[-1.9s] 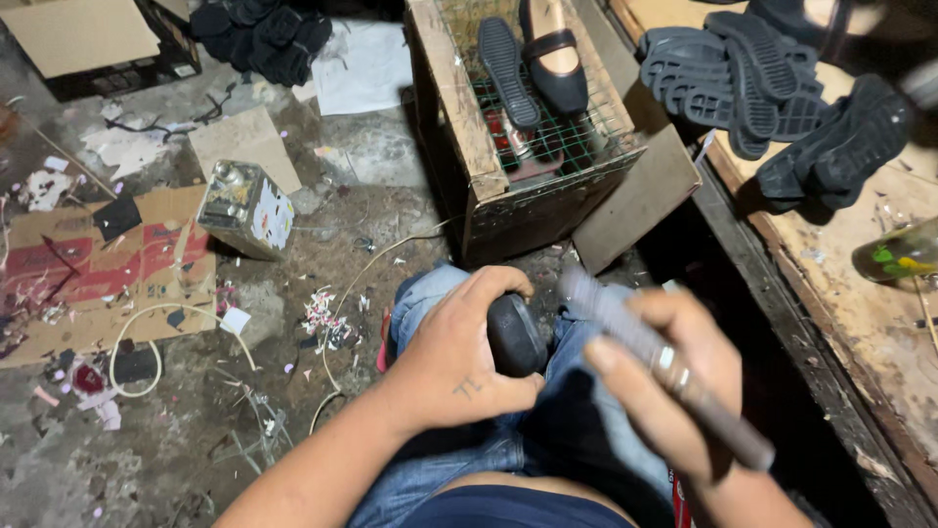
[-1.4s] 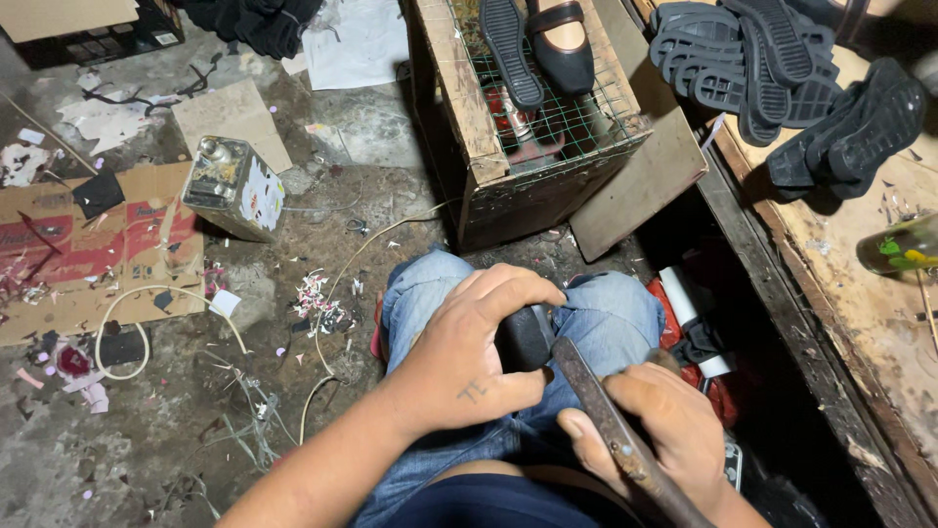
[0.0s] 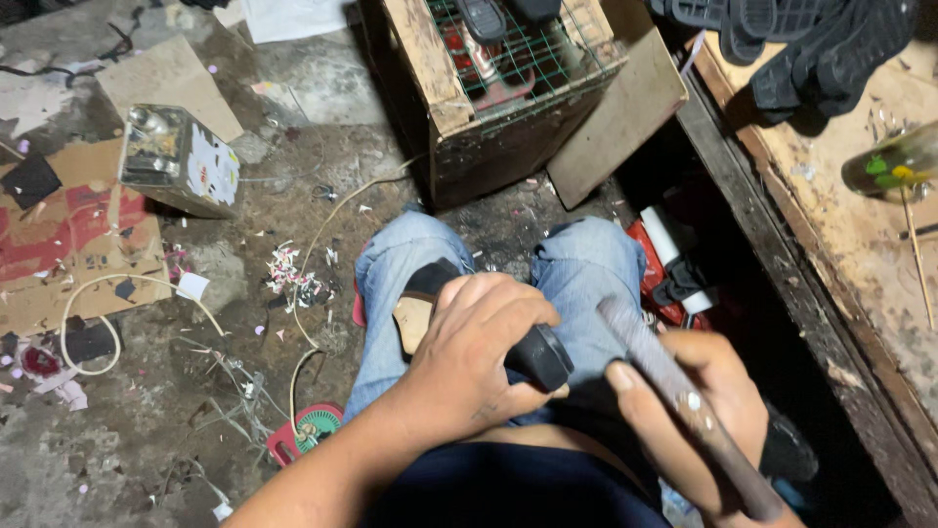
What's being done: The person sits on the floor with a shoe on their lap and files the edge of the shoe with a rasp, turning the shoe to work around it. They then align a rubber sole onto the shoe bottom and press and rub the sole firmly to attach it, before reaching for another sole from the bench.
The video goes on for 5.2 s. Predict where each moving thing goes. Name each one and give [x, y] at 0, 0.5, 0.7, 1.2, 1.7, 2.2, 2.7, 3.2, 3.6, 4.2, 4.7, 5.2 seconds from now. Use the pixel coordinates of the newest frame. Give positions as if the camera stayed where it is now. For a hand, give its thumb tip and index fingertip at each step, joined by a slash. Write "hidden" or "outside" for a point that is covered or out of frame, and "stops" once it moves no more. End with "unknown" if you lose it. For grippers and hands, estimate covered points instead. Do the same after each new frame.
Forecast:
black strap shoe on a wooden last: [484, 326] [494, 332] [496, 336] [501, 337] [500, 336] stops
metal-headed cobbler's hammer: [686, 403] [692, 424] [692, 440] [686, 457] [684, 448] [674, 446] [668, 443] [647, 425] [643, 423] [645, 457] [630, 446] [640, 449]
left hand: [554, 393]/[549, 322] [566, 398]/[571, 334] [569, 408]/[582, 351] [571, 407]/[581, 353] [569, 408]/[580, 355] [565, 409]/[579, 357] [562, 408]/[574, 359] stops
right hand: [618, 376]/[640, 354] [633, 410]/[643, 391] [634, 424]/[642, 413] [624, 435]/[639, 421] [618, 427]/[635, 417] [612, 421]/[626, 416] [602, 421]/[615, 416] [599, 416]/[621, 417] [601, 419]/[615, 417] [602, 428]/[625, 430] [599, 427]/[615, 428] [602, 429]/[614, 428]

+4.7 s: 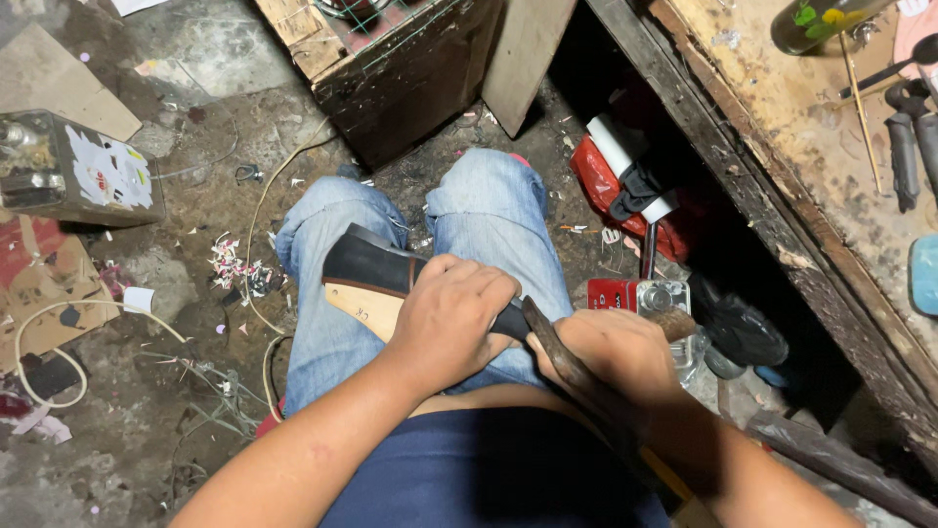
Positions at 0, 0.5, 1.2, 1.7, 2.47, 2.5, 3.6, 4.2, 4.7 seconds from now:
black strap shoe on a wooden last: [425, 293] [426, 291] [425, 287] [429, 285] [427, 285] [427, 286] [430, 292] [433, 290] [453, 284]
metal-headed cobbler's hammer: [580, 375] [595, 374] [562, 310] [621, 386] [596, 371] [586, 365] [580, 368] [597, 382] [589, 357]
left hand: [513, 347]/[511, 297] [512, 347]/[510, 303] [515, 339]/[510, 292] [523, 355]/[537, 318] [515, 361]/[531, 302] [515, 362]/[535, 293] [515, 356]/[524, 311] [511, 349]/[519, 310] [508, 328]/[534, 295]
right hand: [548, 363]/[565, 360] [554, 363]/[567, 359] [526, 309]/[538, 312] [571, 379]/[591, 377] [547, 365]/[574, 369] [545, 361]/[570, 365] [541, 360]/[559, 365] [555, 371]/[582, 387] [548, 345]/[564, 351]

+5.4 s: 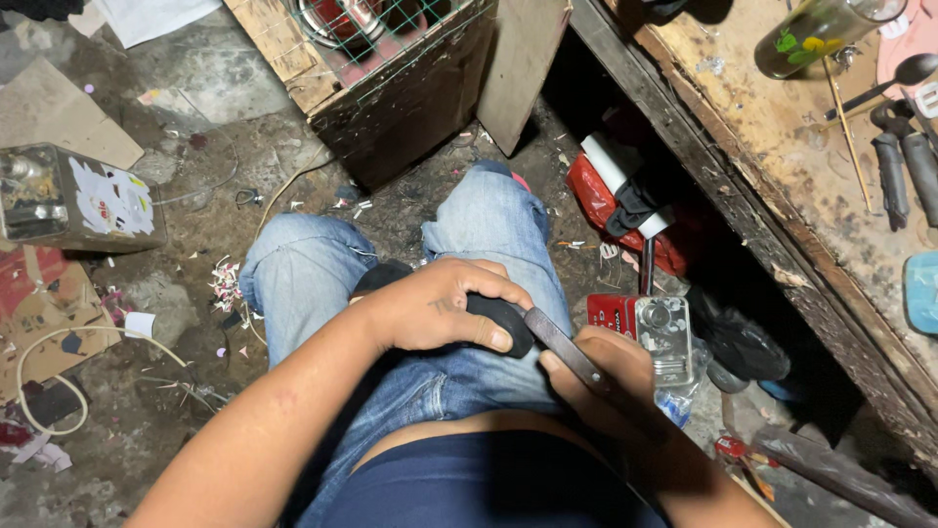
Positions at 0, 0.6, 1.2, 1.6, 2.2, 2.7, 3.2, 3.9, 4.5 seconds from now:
black strap shoe on a wooden last: [450, 308] [447, 310] [453, 310] [446, 305] [446, 305] [457, 297] [414, 305] [413, 305] [424, 315]
metal-headed cobbler's hammer: [591, 374] [597, 371] [593, 330] [546, 279] [562, 286] [536, 225] [518, 254] [535, 289] [563, 313]
left hand: [505, 351]/[529, 317] [504, 352]/[522, 317] [511, 360]/[492, 288] [523, 333]/[489, 247] [526, 327]/[490, 246] [482, 268]/[431, 254] [422, 283]/[412, 204] [447, 306]/[437, 252] [471, 329]/[464, 280]
right hand: [543, 363]/[562, 368] [550, 363]/[573, 372] [547, 328]/[538, 314] [508, 279]/[525, 274] [522, 280]/[535, 283] [500, 223]/[475, 217] [462, 281]/[459, 267] [468, 314]/[467, 299] [495, 339]/[499, 328]

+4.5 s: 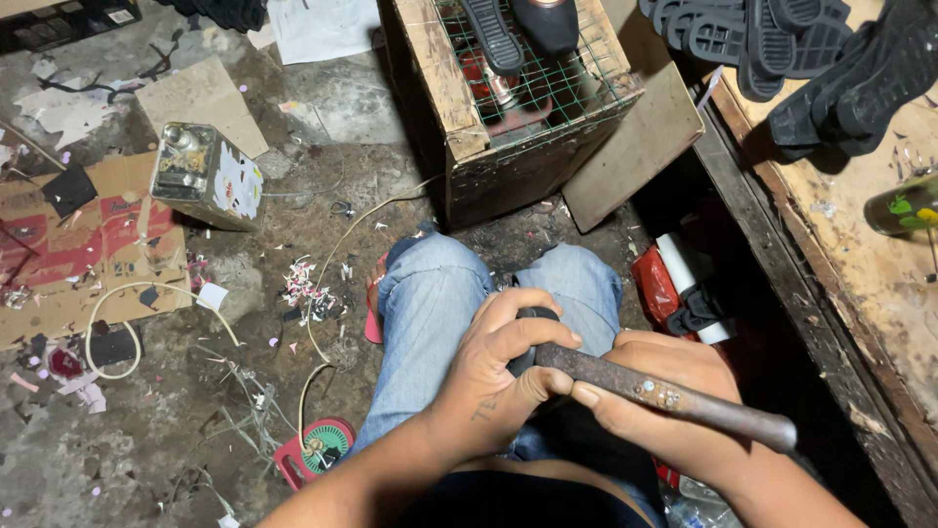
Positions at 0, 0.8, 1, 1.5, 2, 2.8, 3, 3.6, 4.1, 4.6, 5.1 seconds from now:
black strap shoe on a wooden last: [531, 359] [550, 348] [529, 310] [483, 344] [478, 346] [509, 356] [505, 349] [502, 331] [497, 328] stops
metal-headed cobbler's hammer: [663, 395] [679, 323] [618, 325] [684, 392] [682, 409] [652, 412] [641, 391] [648, 408] [631, 375] [601, 373] [621, 386]
left hand: [577, 384]/[571, 338] [549, 389]/[573, 316] [534, 307]/[531, 237] [545, 394]/[553, 330] [546, 402]/[553, 345] [477, 310]/[441, 274] [460, 294]/[441, 277] [485, 259]/[463, 250] [482, 265]/[454, 251] stops
right hand: [590, 400]/[594, 391] [631, 320]/[627, 288] [582, 330]/[570, 299] [605, 398]/[599, 329] [601, 412]/[589, 361] [593, 401]/[605, 362] [593, 384]/[597, 350] [592, 393]/[598, 357] [573, 361]/[579, 326] [553, 363]/[557, 328] [564, 372]/[566, 338]

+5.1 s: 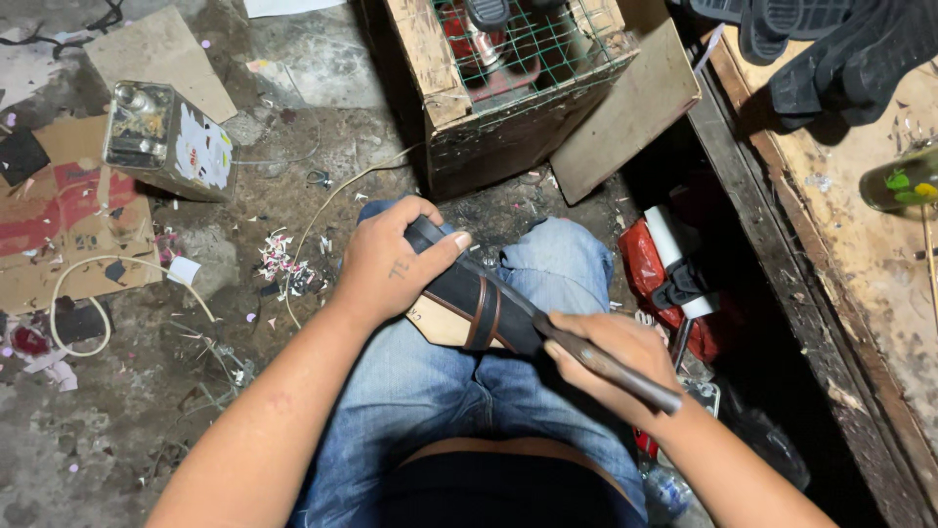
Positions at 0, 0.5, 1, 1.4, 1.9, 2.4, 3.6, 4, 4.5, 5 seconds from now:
metal-headed cobbler's hammer: [605, 365] [624, 385] [585, 340] [575, 330] [623, 390] [611, 376] [609, 360] [562, 317] [556, 306] [574, 320]
left hand: [464, 241]/[435, 226] [463, 237]/[433, 225] [466, 240]/[439, 227] [470, 242]/[442, 227] [457, 236]/[434, 226] [463, 232]/[441, 225] [463, 236]/[441, 224] [463, 240]/[444, 224] [470, 240]/[450, 223] [475, 239]/[459, 227]
right hand: [548, 351]/[551, 316] [569, 367]/[577, 334] [527, 324]/[532, 293] [525, 321]/[528, 291] [572, 367]/[581, 341] [558, 342]/[562, 321] [550, 344]/[557, 312] [509, 309]/[512, 279] [510, 298]/[512, 269] [522, 311]/[526, 279]

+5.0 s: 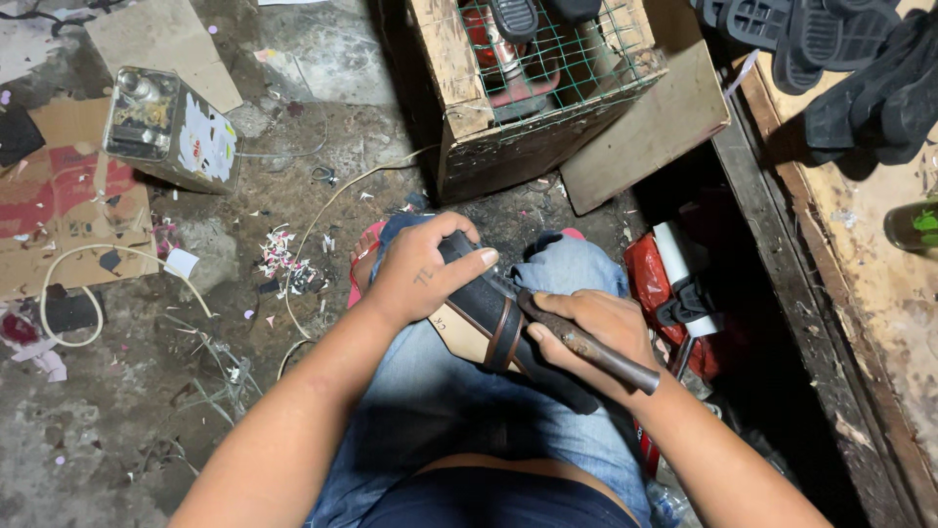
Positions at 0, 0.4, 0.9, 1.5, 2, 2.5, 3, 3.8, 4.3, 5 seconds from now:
black strap shoe on a wooden last: [501, 326] [505, 328] [508, 327] [516, 326] [514, 325] [518, 330] [509, 334] [445, 345] stops
metal-headed cobbler's hammer: [588, 345] [585, 333] [578, 329] [565, 310] [546, 295] [533, 279] [582, 359] [545, 367] [552, 368] [518, 353]
left hand: [490, 256]/[473, 241] [485, 235]/[480, 237] [492, 233]/[483, 238] [486, 217]/[483, 233] [481, 217]/[482, 233] [472, 214]/[476, 234] [495, 289]/[474, 232] [441, 232]/[427, 255] [451, 237]/[439, 253] [452, 224]/[457, 243]
right hand: [535, 333]/[540, 300] [527, 327]/[529, 295] [525, 315]/[527, 285] [510, 293]/[513, 266] [497, 284]/[502, 256] [485, 272]/[486, 242] [538, 353]/[546, 310] [498, 358]/[501, 316] [499, 353]/[496, 320] [480, 330]/[485, 299]

